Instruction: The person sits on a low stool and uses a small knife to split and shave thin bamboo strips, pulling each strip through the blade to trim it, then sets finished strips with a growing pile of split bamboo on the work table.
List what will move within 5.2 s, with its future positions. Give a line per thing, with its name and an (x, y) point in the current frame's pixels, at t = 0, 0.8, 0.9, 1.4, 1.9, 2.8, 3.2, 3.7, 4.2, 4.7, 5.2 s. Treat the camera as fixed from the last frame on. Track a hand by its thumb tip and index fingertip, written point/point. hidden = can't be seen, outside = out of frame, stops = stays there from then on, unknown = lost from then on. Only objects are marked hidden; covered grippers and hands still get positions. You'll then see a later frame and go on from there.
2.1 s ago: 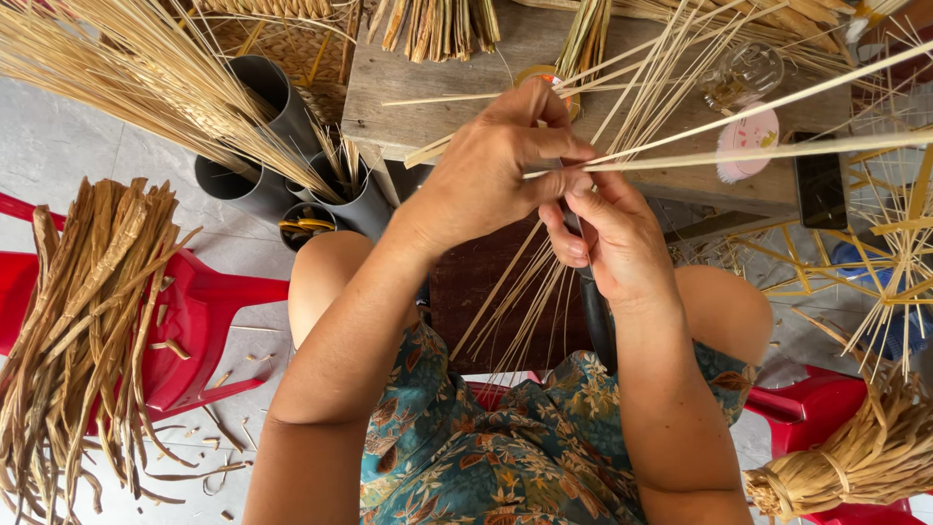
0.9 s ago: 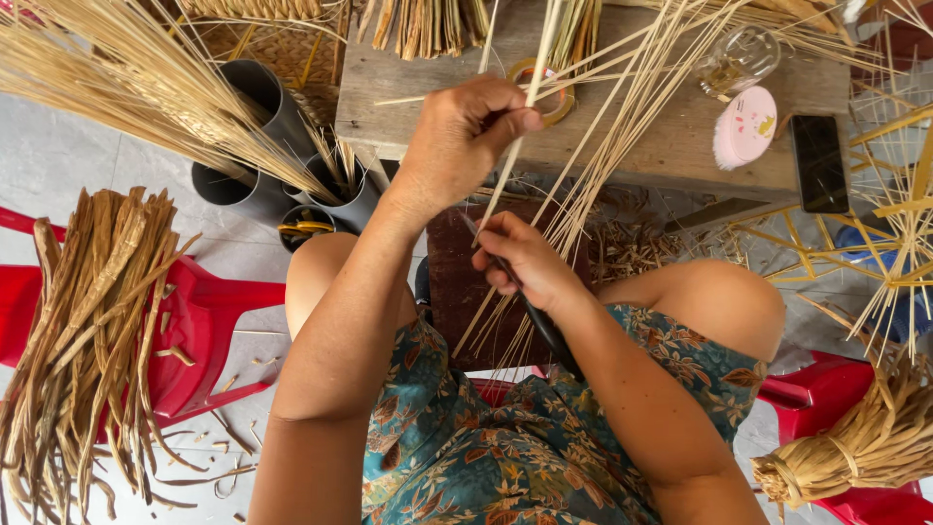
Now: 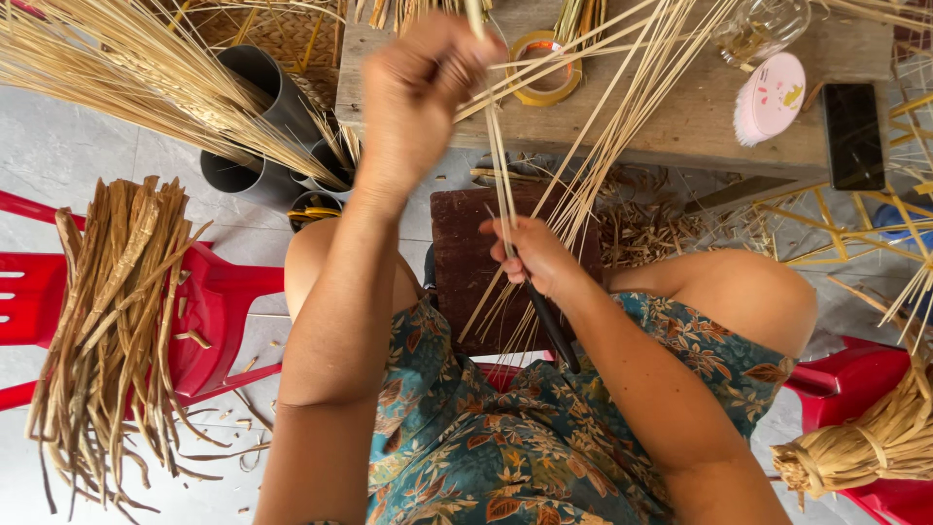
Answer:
small knife with black handle: (531, 289) (583, 239) (583, 242) (590, 249) (590, 250) (696, 232) (680, 214) (673, 224) (642, 242) (636, 255) (636, 256)
thin pale bamboo strip: (491, 117) (567, 136) (579, 141) (584, 149) (582, 156) (700, 164) (651, 173) (633, 120) (627, 165) (630, 168) (633, 171)
thin pale bamboo strip: (499, 131) (600, 114) (612, 98) (609, 103) (603, 119) (572, 201) hidden hidden hidden hidden hidden
left hand: (479, 43)/(485, 46) (568, 151)/(574, 135) (576, 156)/(584, 137) (573, 150)/(581, 134) (576, 155)/(574, 156) (564, 227)/(564, 196) (615, 305)/(670, 290) (612, 170)/(642, 107) (624, 190)/(651, 141) (631, 178)/(640, 151) (629, 181)/(639, 154)
right hand: (495, 224)/(482, 233) (559, 191)/(541, 197) (557, 194)/(546, 198) (575, 192)/(564, 201) (580, 190)/(575, 212) (703, 167)/(693, 163) (654, 181)/(645, 177) (749, 187)/(690, 113) (662, 212)/(652, 172) (667, 214)/(659, 162) (668, 217)/(662, 169)

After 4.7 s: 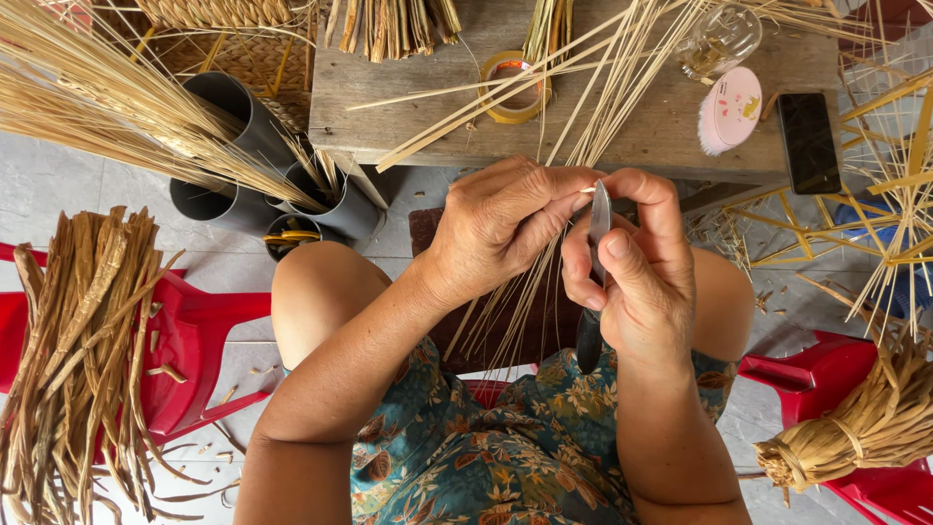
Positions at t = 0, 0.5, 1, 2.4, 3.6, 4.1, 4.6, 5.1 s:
small knife with black handle: (595, 273) (595, 274) (591, 275) (592, 281) (600, 269) (601, 271) (581, 261) (580, 259)
thin pale bamboo strip: (583, 191) (586, 194) (583, 196) (583, 198) (584, 189) (579, 191) (575, 186) (567, 181)
left hand: (585, 200)/(591, 175) (584, 202)/(589, 178) (579, 203)/(588, 175) (580, 203)/(587, 174) (584, 200)/(590, 165) (568, 207)/(583, 168) (558, 195)/(564, 177) (554, 193)/(560, 165)
right hand: (619, 234)/(610, 184) (620, 237)/(613, 191) (613, 238)/(608, 193) (613, 241)/(605, 193) (629, 217)/(610, 188) (635, 218)/(613, 187) (607, 210)/(595, 173) (594, 214)/(594, 184)

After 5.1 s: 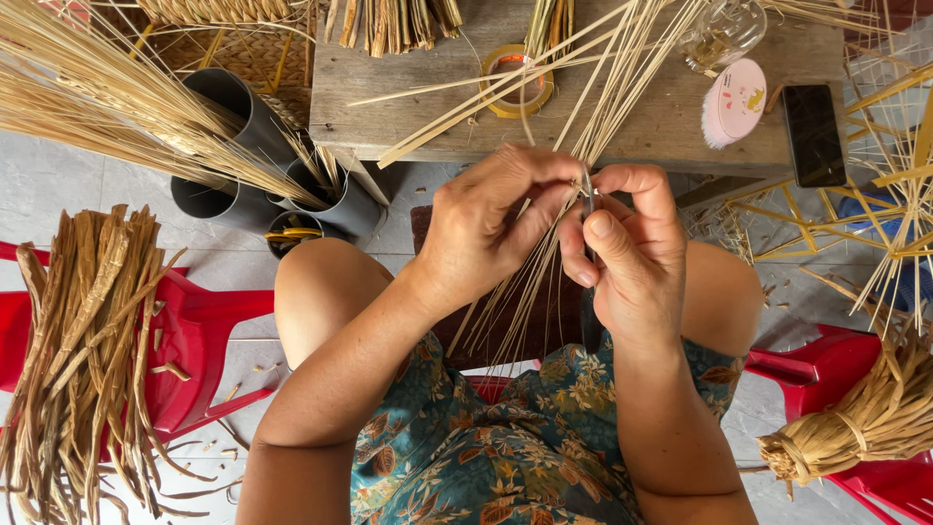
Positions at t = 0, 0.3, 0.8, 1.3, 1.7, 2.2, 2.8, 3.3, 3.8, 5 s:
small knife with black handle: (589, 260) (587, 264) (574, 247) (586, 264) (620, 229) (589, 218) (647, 242) (635, 296) (633, 299) (628, 305)
thin pale bamboo strip: (577, 181) (567, 187) (556, 160) (536, 146) (613, 149) (414, 92) (470, 57) (602, 212) (608, 229) (606, 233)
left hand: (564, 193)/(570, 165) (573, 217)/(570, 195) (528, 199)/(535, 175) (513, 208)/(518, 200) (600, 389)/(596, 363) (378, 57)/(377, 13) (496, 98)/(477, 22) (588, 236)/(619, 183) (593, 254)/(628, 199) (591, 254)/(621, 212)
right hand: (604, 215)/(604, 184) (586, 227)/(594, 201) (571, 244)/(585, 216) (602, 192)/(554, 183) (608, 169)/(592, 179) (551, 191)/(553, 188) (646, 141)/(628, 136) (660, 255)/(641, 188) (653, 259)/(640, 209) (654, 267)/(633, 217)

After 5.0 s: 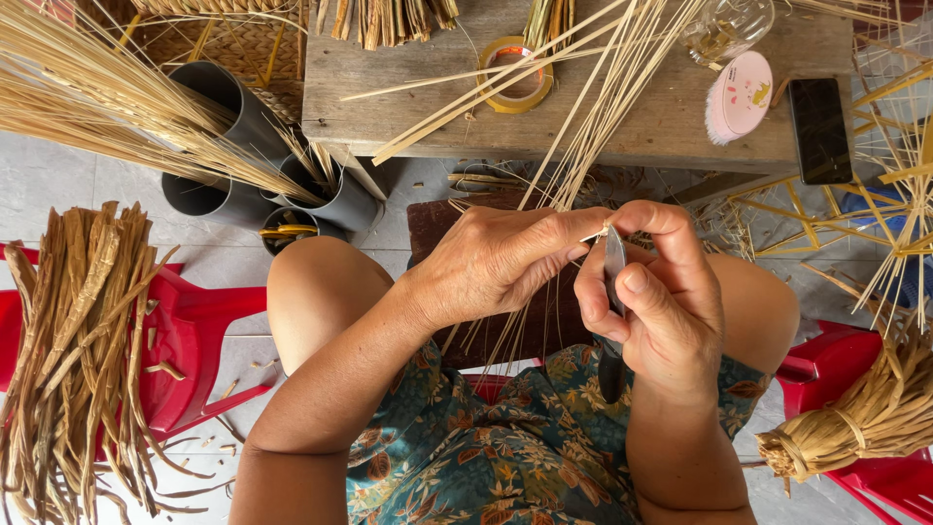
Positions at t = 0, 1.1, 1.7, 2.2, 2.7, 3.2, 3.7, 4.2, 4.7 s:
small knife with black handle: (612, 309) (597, 303) (589, 296) (577, 301) (570, 305) (573, 324) (562, 242) (567, 257) (570, 256)
thin pale bamboo strip: (590, 236) (579, 228) (556, 212) (551, 216) (540, 206) (525, 172) (486, 70) (483, 88) (490, 85)
thin pale bamboo strip: hidden hidden hidden hidden hidden hidden (434, 129) (414, 83) (527, 74)
left hand: (576, 257)/(605, 216) (562, 237)/(580, 205) (565, 229)/(557, 216) (561, 230)/(541, 211) (548, 214)/(528, 193) (541, 248)/(538, 231) (392, 150)/(345, 57) (516, 130)/(528, 120) (536, 142)/(541, 117)
right hand: (637, 271)/(618, 219) (611, 253)/(600, 210) (596, 258)/(591, 219) (582, 257)/(575, 219) (556, 235)/(543, 198) (526, 216)/(523, 177) (536, 173)/(536, 153) (537, 171)/(537, 154) (539, 177)/(536, 173)

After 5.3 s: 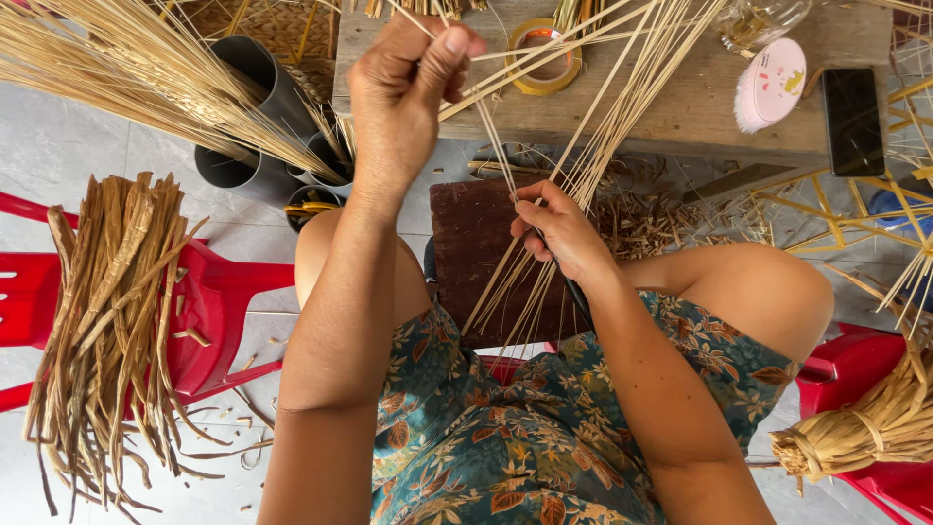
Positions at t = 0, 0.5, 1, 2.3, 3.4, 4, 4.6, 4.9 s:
small knife with black handle: (561, 270) (556, 282) (693, 244) (591, 270) (554, 306) (640, 244) (818, 181) (845, 217)
thin pale bamboo strip: (478, 99) (414, 67) (519, 187) hidden hidden hidden hidden hidden
thin pale bamboo strip: (488, 117) (455, 102) (538, 116) hidden hidden hidden hidden hidden
wider pale bamboo strip: (564, 157) (564, 157) (564, 157) (519, 157) (462, 129) (439, 111) (604, 200) (655, 175)
left hand: (458, 39)/(475, 50) outside/(350, 3) (526, 162)/(530, 173) (526, 157)/(519, 148) (451, 79)/(385, 16) (384, 221)/(403, 222) (283, 293)/(292, 273) (280, 282)/(254, 255)
right hand: (520, 201)/(516, 198) (512, 205)/(509, 204) (786, 161)/(768, 139) (611, 179)/(574, 173) (546, 266)/(519, 262) (613, 224)/(587, 201) (805, 144)/(761, 160) outside/(868, 191)

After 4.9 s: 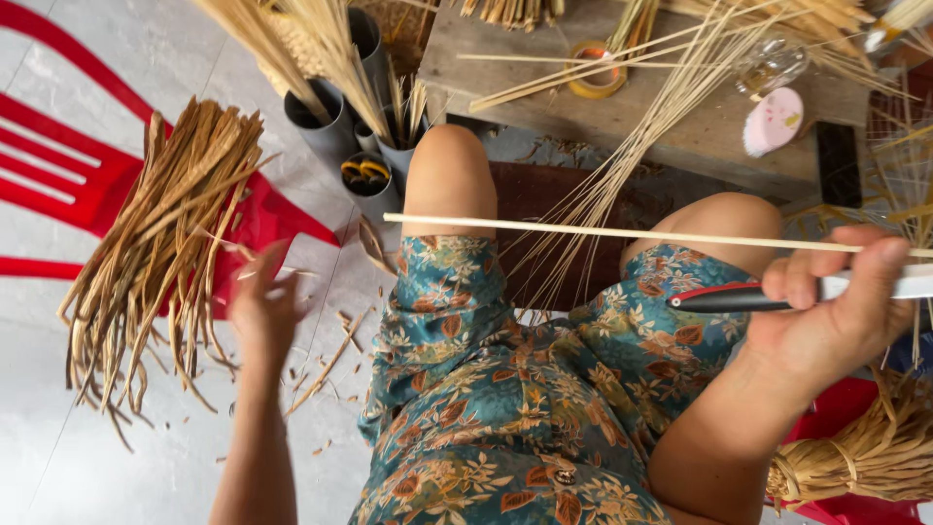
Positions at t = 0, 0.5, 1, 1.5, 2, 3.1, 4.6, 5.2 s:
small knife with black handle: (816, 289) (819, 322) (571, 281) (581, 307) (598, 348) (588, 369) (582, 361) (584, 358)
wider pale bamboo strip: (656, 235) (638, 302) (586, 247) (555, 239) (446, 250) (428, 233) (442, 260) (435, 261)
left hand: (297, 277)/(280, 248) (408, 122)/(398, 106) (515, 127)/(527, 105) (564, 236)/(587, 218) (538, 304)/(553, 294) (525, 327)/(536, 313) (537, 328)/(545, 315) (542, 330)/(547, 319)
right hand: (894, 262)/(836, 269) (908, 294)/(859, 306) (537, 276)/(519, 280) (511, 317)/(494, 302) (618, 341)/(578, 274) (607, 364)/(562, 322) (603, 359)/(574, 322) (604, 352)/(578, 323)

